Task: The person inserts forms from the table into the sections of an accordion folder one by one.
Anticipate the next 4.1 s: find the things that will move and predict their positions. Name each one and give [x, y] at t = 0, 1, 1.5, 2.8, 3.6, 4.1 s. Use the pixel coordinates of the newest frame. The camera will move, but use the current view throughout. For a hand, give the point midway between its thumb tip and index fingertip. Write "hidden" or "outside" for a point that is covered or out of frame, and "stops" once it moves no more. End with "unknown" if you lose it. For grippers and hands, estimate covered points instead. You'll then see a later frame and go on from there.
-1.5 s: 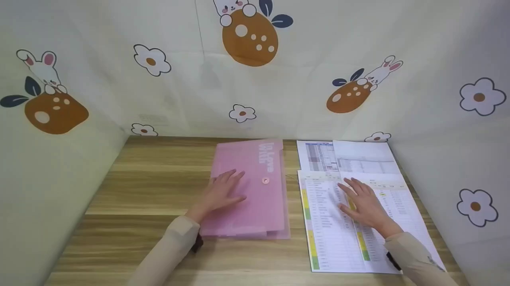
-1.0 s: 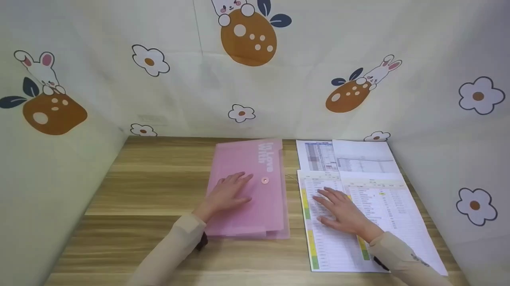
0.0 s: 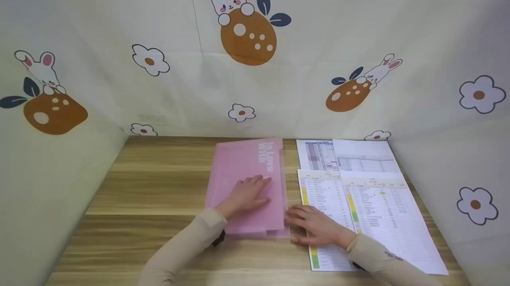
left hand: [267, 191] [278, 187] [281, 187] [277, 175] [276, 168] [272, 164]

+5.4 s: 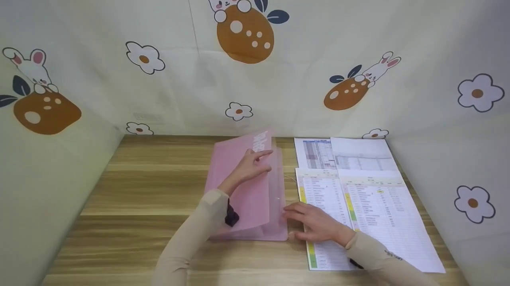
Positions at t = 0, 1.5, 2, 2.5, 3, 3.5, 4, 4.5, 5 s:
white form with yellow-green margin: [386, 219] [386, 219] [386, 219] [386, 219] [385, 218] [384, 217] [384, 212] [377, 200] [364, 190]
right hand: [284, 227] [376, 185] [399, 194] [405, 206] [411, 212] [415, 212] [417, 205] [413, 191] [397, 184]

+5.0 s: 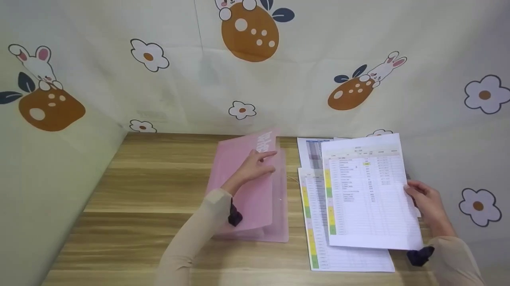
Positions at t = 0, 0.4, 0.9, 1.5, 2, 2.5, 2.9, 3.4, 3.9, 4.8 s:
white form with yellow-green margin: [367, 191] [359, 189] [348, 186] [334, 178] [326, 174] [315, 178] [303, 181] [292, 181] [288, 181] [285, 182]
right hand: [401, 186] [390, 187] [378, 185] [366, 180] [358, 177] [345, 180] [333, 181] [322, 180] [309, 177] [291, 178]

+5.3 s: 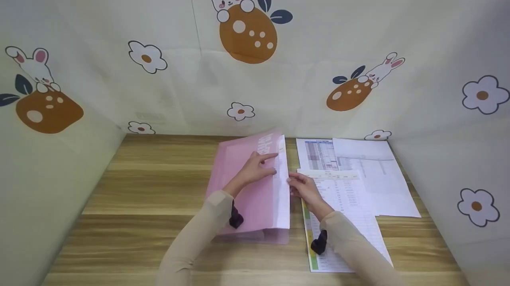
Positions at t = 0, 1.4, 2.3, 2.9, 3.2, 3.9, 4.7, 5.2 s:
right hand: [285, 179] [272, 190] [286, 184] [328, 182] [346, 187] [367, 198] [369, 208] [367, 210]

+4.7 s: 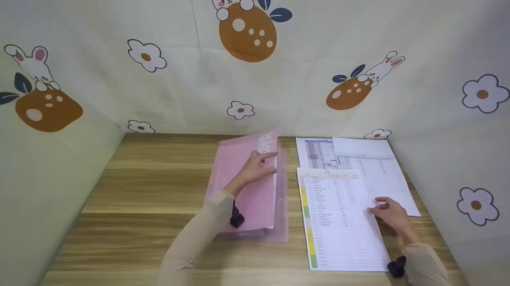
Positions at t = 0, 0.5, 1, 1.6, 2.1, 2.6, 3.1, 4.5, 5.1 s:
white form with yellow-green margin: [339, 216] [336, 217] [334, 217] [339, 211] [345, 207] [345, 191] [343, 175] [324, 182] [312, 185]
right hand: [369, 207] [367, 209] [363, 211] [366, 207] [371, 195] [372, 191] [367, 188] [348, 193] [334, 194]

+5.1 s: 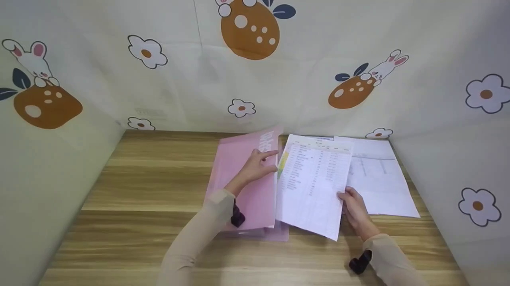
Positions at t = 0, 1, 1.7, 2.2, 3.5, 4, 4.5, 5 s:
white form with yellow-green margin: [312, 184] [295, 186] [293, 187] [290, 187] [288, 187] [286, 185] [284, 184] [279, 186]
right hand: [335, 193] [320, 189] [316, 191] [313, 188] [304, 194] [297, 198] [287, 198] [277, 199]

